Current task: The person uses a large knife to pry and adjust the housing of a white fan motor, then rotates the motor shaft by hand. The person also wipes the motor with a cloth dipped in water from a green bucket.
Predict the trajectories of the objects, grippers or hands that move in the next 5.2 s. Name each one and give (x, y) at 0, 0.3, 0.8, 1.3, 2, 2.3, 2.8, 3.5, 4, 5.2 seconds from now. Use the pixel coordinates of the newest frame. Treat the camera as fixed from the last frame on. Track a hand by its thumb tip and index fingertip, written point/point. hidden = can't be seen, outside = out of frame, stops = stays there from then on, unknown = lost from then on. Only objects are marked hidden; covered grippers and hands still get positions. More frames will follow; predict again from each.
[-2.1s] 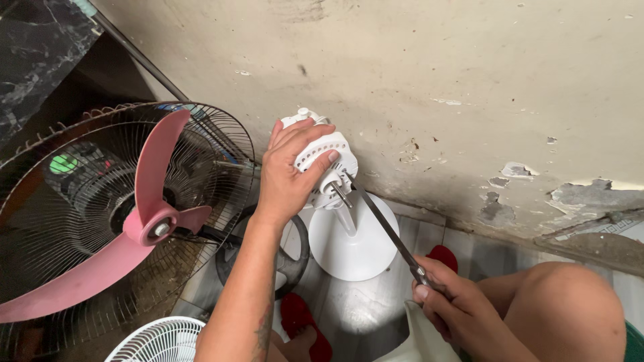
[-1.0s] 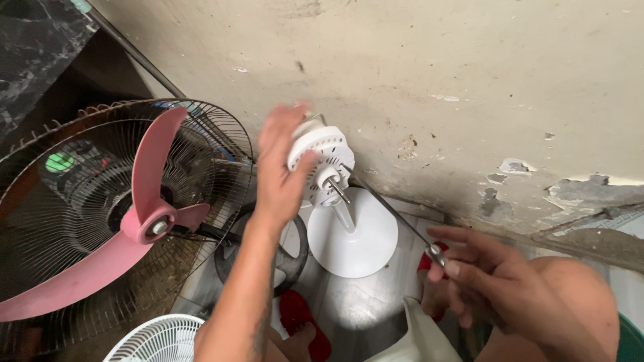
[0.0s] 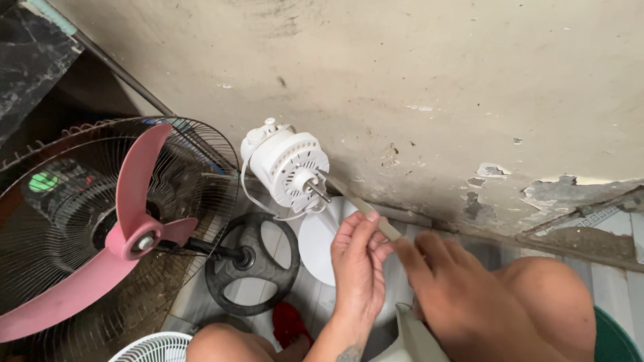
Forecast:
large kitchen knife: (387, 229) (399, 234) (399, 236) (409, 238) (395, 242) (404, 229) (351, 157) (349, 170) (373, 202) (354, 226)
white stand fan without blades: (292, 173) (292, 173) (292, 173) (292, 173) (292, 173) (292, 173) (306, 167) (294, 172) (295, 165) (306, 165)
left hand: (371, 216)/(369, 216) (375, 220)/(375, 208) (350, 223)/(366, 203) (361, 221)/(364, 223) (358, 228)/(363, 219) (311, 222)/(282, 212) (306, 211)/(291, 205) (293, 211)/(290, 204) (300, 206)/(289, 196) (308, 204)/(297, 191)
right hand: (410, 298)/(396, 238) (429, 282)/(430, 240) (444, 276)/(432, 254) (440, 283)/(440, 282) (427, 288)/(420, 267) (427, 262)/(420, 244) (340, 195)/(338, 185) (330, 194)/(335, 193) (380, 228)/(374, 219) (349, 247)/(352, 240)

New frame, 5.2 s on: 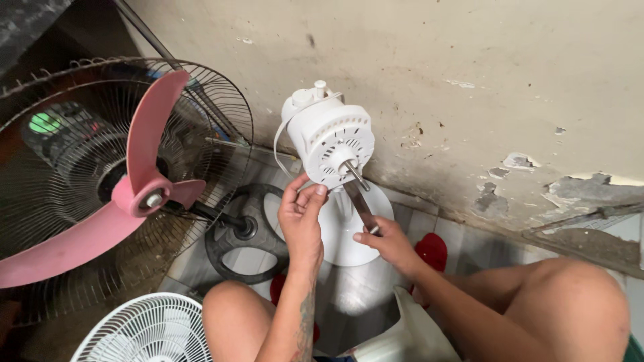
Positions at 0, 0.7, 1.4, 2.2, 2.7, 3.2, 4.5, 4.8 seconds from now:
large kitchen knife: (363, 212) (354, 197) (370, 206) (441, 98) (402, 124) (432, 111) (387, 146) (349, 181)
white stand fan without blades: (333, 143) (338, 137) (338, 135) (333, 139) (322, 132) (349, 166) (326, 158) (317, 173)
left hand: (320, 186)/(309, 170) (338, 188)/(313, 166) (324, 186)/(318, 170) (354, 195)/(311, 141) (347, 160)/(328, 148) (349, 214)/(343, 176) (329, 183)/(327, 163) (335, 193)/(330, 169)
right hand: (356, 233)/(359, 227) (339, 221)/(353, 225) (356, 225)/(362, 226) (406, 128)/(399, 127) (384, 144)/(369, 159) (398, 144)/(398, 122) (359, 188)/(378, 177) (326, 228)/(359, 146)

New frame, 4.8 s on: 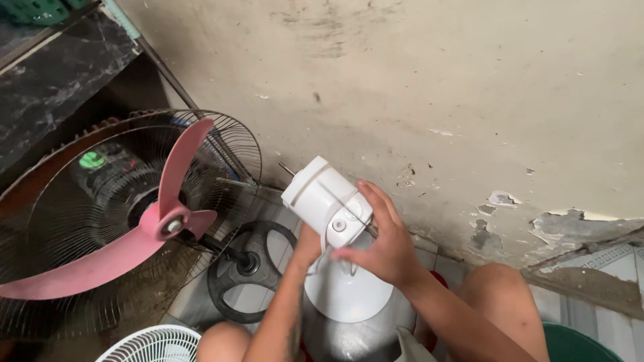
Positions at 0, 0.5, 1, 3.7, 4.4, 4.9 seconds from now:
large kitchen knife: (352, 213) (368, 138) (350, 104) hidden (334, 129) (336, 156)
white stand fan without blades: (326, 206) (333, 176) (331, 162) (319, 128) (300, 161) (296, 203)
left hand: (340, 226)/(336, 204) (347, 206)/(327, 185) (348, 210)/(329, 182) (332, 170)/(325, 158) (319, 208)/(313, 186) (314, 246)/(308, 228)
right hand: (333, 254)/(360, 185) (344, 181)/(358, 150) (332, 147)/(355, 136) unknown

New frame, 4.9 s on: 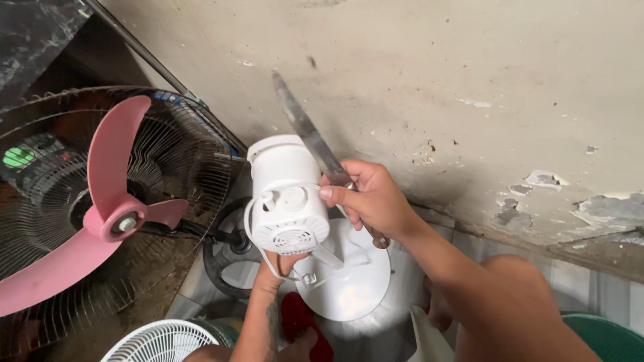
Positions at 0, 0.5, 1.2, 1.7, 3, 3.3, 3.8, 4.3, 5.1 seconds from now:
large kitchen knife: (327, 159) (334, 147) (306, 152) (307, 143) (400, 247) (387, 270) (391, 257) (399, 250) (369, 231)
white stand fan without blades: (288, 201) (291, 214) (285, 225) (293, 225) (300, 214) (307, 214) (309, 200) (301, 163) (304, 154)
left hand: (309, 251)/(302, 230) (310, 270)/(304, 245) (246, 182)/(257, 167) (255, 183)/(268, 192) (326, 254)/(286, 206) (331, 256)/(291, 207) (341, 248)/(297, 190) (306, 204)/(291, 153) unknown
right hand: (325, 188)/(322, 186) (328, 182)/(324, 165) (315, 181)/(316, 175) (308, 178)/(322, 183) (416, 288)/(402, 247) (404, 310)/(390, 269) (402, 295)/(392, 261) (404, 276)/(394, 244) (374, 250)/(362, 223)

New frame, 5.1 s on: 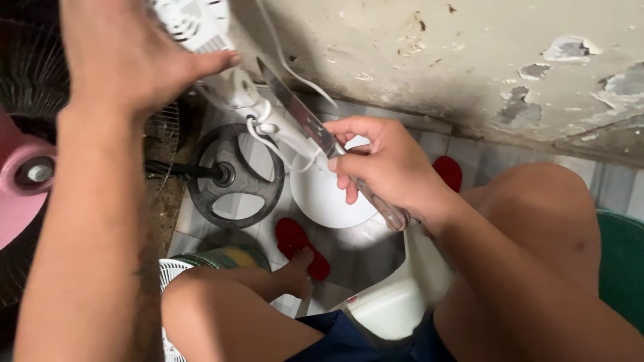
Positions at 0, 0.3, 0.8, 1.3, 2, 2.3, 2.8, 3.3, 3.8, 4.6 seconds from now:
large kitchen knife: (327, 144) (343, 137) (485, 156) (362, 65) (325, 12) (317, 10) outside hidden hidden outside
white stand fan without blades: (225, 46) (226, 42) (274, 83) (306, 82) (298, 84) (298, 93) (237, 81) (215, 33) (228, 21) (245, 36)
right hand: (333, 164)/(320, 136) (353, 164)/(339, 133) (510, 177)/(483, 138) (402, 128)/(395, 94) (297, 123)/outside (316, 123)/(309, 7) (238, 94)/outside unknown

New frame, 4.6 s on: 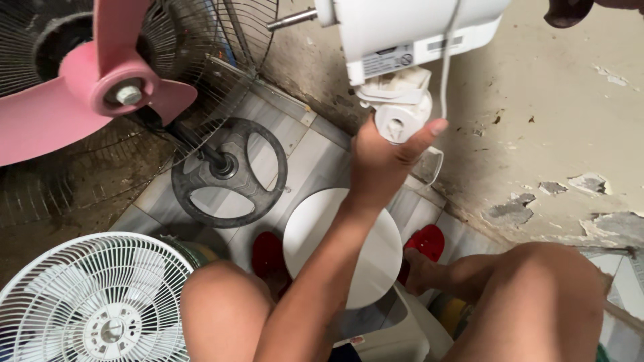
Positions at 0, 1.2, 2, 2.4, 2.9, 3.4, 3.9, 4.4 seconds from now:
large kitchen knife: (567, 12) outside outside (562, 64) (557, 48) (550, 24) (535, 59) (530, 99)
white stand fan without blades: (408, 40) (450, 91) (480, 86) (473, 61) (464, 55) (466, 74) (446, 99) (420, 124)
left hand: (442, 124)/(424, 114) (452, 171)/(434, 149) (450, 152)/(422, 136) (452, 126)/(420, 112) (445, 121)/(415, 106) (440, 159)/(426, 136) (432, 175)/(423, 153) (417, 194)/(411, 180)
right hand: outside/(445, 9) (519, 90)/outside (533, 39)/outside outside/(528, 6) (482, 33)/(509, 23) (486, 64)/(508, 5) (462, 127)/(493, 60) (431, 168)/(489, 93)

